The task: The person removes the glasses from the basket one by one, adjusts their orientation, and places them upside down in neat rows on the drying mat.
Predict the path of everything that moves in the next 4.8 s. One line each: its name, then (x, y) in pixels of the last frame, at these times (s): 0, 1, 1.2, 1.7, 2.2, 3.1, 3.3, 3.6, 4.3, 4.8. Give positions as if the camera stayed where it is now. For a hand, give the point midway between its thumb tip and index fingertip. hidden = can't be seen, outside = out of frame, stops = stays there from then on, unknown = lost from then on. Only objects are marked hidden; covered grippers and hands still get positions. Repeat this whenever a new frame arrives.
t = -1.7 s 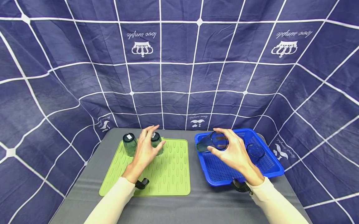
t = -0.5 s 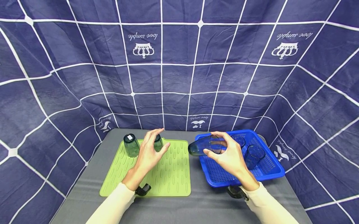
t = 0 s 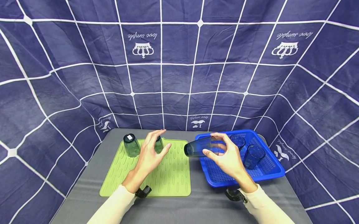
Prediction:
smoky green drinking glass: (202, 147) (193, 151) (192, 151) (189, 151) (187, 151) (187, 152) (187, 152) (187, 151) (186, 149) (185, 148)
left hand: (165, 138) (171, 143) (173, 144) (177, 147) (182, 150) (183, 153) (183, 153) (184, 152) (182, 149) (180, 147)
right hand: (206, 144) (201, 149) (200, 149) (199, 149) (198, 149) (198, 150) (198, 150) (198, 149) stops

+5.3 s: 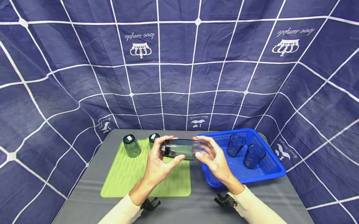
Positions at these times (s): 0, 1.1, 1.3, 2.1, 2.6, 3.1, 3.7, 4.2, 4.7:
smoky green drinking glass: (181, 149) (177, 147) (176, 147) (173, 143) (173, 143) (172, 142) (172, 142) (174, 143) (176, 143)
left hand: (176, 148) (171, 147) (171, 146) (170, 141) (171, 140) (171, 139) (171, 138) (173, 138) (176, 138)
right hand: (195, 147) (209, 141) (211, 140) (218, 135) (222, 133) (225, 131) (227, 131) (229, 131) (230, 131)

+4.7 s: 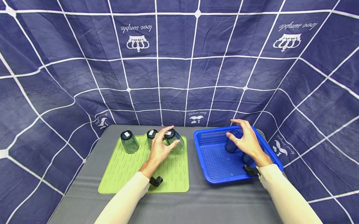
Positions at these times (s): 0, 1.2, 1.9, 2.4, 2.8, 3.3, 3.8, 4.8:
right hand: (229, 128) (229, 131) (228, 134) (229, 136) (229, 137) (229, 138) (229, 137) (224, 138)

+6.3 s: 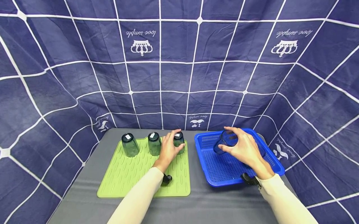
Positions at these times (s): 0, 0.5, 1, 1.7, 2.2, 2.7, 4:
smoky green drinking glass: (225, 142) (224, 143) (223, 144) (221, 145) (218, 145) (213, 146) (210, 150)
right hand: (221, 137) (221, 138) (218, 141) (217, 141) (215, 142) (210, 143) (208, 148)

